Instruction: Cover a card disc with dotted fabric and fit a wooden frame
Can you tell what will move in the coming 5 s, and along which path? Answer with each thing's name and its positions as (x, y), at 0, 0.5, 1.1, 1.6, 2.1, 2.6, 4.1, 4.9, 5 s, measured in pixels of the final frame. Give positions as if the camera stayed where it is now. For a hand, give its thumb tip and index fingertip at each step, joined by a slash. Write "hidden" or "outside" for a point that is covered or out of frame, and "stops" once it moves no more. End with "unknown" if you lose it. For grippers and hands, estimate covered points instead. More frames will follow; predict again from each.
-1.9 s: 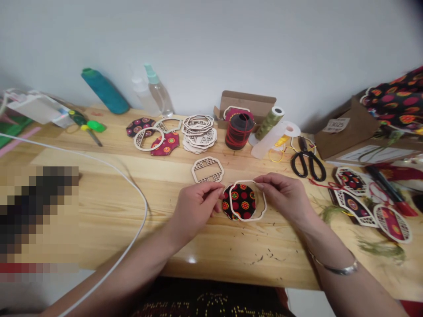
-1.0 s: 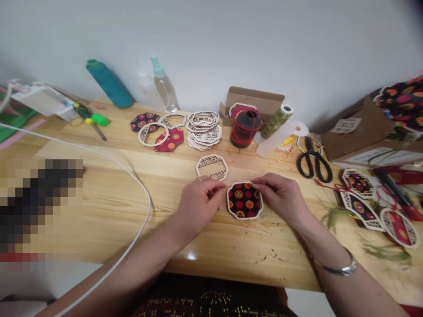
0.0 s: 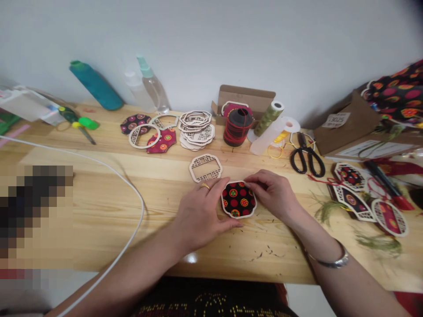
left hand: (241, 221)/(230, 179) (237, 218)/(228, 175) (234, 219)/(228, 175) (235, 220)/(229, 174) (236, 220)/(227, 172) (227, 197)/(218, 172) (226, 213)/(224, 179) stops
right hand: (248, 182)/(243, 183) (254, 179)/(249, 177) (259, 212)/(247, 177) (257, 214)/(246, 175) (257, 215)/(247, 174) (267, 218)/(252, 175) (267, 207)/(260, 184) stops

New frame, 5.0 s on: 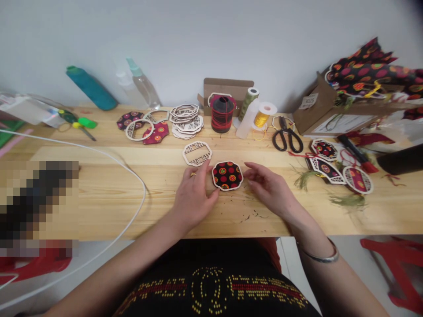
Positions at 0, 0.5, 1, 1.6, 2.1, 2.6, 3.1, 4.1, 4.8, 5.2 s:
left hand: (215, 187)/(211, 159) (219, 191)/(212, 160) (220, 189)/(212, 160) (218, 189)/(212, 160) (219, 190)/(211, 160) (224, 190)/(213, 155) (224, 189)/(215, 156) (225, 189)/(216, 157) (218, 182)/(215, 154) (223, 190)/(216, 156)
right hand: (250, 180)/(242, 163) (251, 181)/(243, 164) (251, 181)/(242, 164) (251, 182)/(242, 166) (254, 179)/(247, 161) (238, 185)/(236, 153) (235, 187)/(233, 154) (234, 187)/(232, 156) (237, 179)/(233, 154) (235, 189)/(233, 154)

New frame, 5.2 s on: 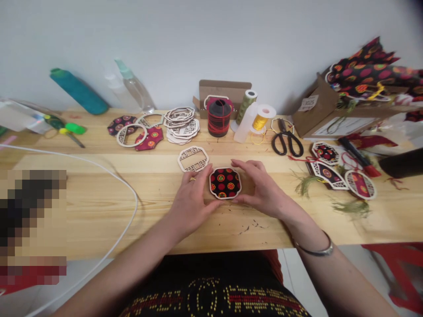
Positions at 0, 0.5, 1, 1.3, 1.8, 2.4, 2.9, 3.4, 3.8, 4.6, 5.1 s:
left hand: (222, 199)/(214, 163) (220, 197)/(213, 164) (220, 197)/(213, 165) (219, 197)/(213, 165) (220, 196)/(215, 164) (220, 196)/(217, 165) (220, 195)/(219, 171) (222, 196)/(218, 168) (203, 188)/(212, 161) (217, 193)/(215, 163) (218, 193)/(215, 164)
right hand: (234, 198)/(231, 161) (233, 199)/(228, 162) (233, 198)/(227, 162) (233, 198)/(227, 165) (235, 197)/(226, 163) (233, 197)/(228, 163) (233, 196)/(228, 163) (237, 194)/(236, 160) (255, 191)/(235, 175) (235, 194)/(231, 172) (235, 194)/(232, 173)

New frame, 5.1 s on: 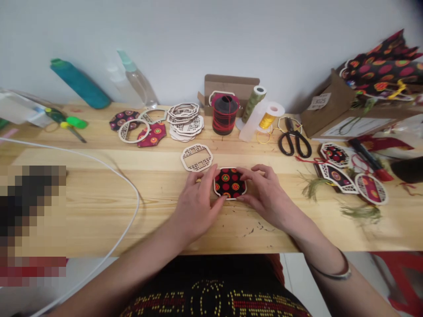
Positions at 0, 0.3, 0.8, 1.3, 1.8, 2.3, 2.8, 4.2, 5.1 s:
left hand: (222, 193)/(220, 163) (222, 194)/(219, 164) (223, 194)/(221, 164) (216, 187)/(216, 163) (211, 183)/(208, 162) (221, 191)/(215, 161) (215, 187)/(212, 160) (226, 192)/(220, 156) (228, 194)/(222, 157)
right hand: (240, 195)/(237, 173) (239, 194)/(237, 171) (240, 194)/(236, 170) (270, 165)/(266, 159) (279, 160)/(275, 161) (259, 176)/(248, 164) (258, 175)/(247, 165) (240, 192)/(236, 159) (238, 194)/(235, 160)

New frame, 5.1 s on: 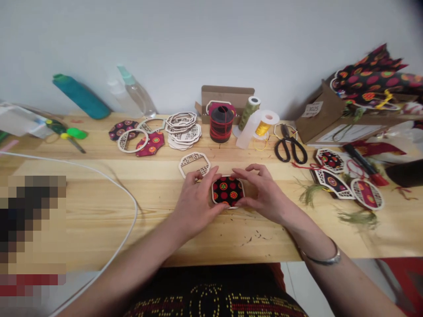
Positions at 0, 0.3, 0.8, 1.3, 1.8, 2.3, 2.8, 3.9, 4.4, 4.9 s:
left hand: (225, 202)/(219, 166) (226, 203)/(220, 166) (226, 202)/(222, 168) (218, 194)/(217, 168) (223, 203)/(213, 172) (221, 204)/(214, 173) stops
right hand: (236, 202)/(232, 169) (236, 201)/(233, 170) (237, 199)/(232, 168) (242, 196)/(238, 165) (243, 196)/(239, 175) (243, 197)/(238, 176) (243, 198)/(238, 177) (240, 207)/(245, 186) (241, 208)/(243, 188) (239, 209)/(239, 193)

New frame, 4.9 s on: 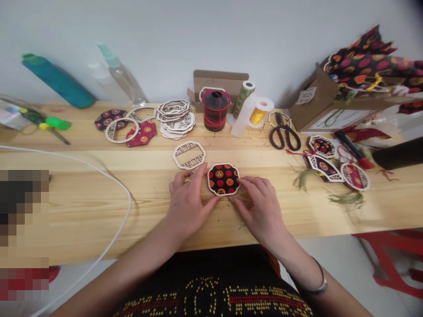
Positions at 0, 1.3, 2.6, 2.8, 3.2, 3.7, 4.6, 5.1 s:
left hand: (217, 193)/(208, 162) (216, 193)/(207, 162) (222, 192)/(215, 157) (222, 191)/(216, 157) (222, 192)/(216, 158) (223, 191)/(215, 157) (210, 181)/(212, 155) (210, 183)/(207, 157)
right hand: (234, 195)/(235, 180) (234, 195)/(239, 176) (231, 191)/(233, 160) (232, 190)/(233, 161) (232, 190)/(232, 162) (231, 191)/(229, 160) stops

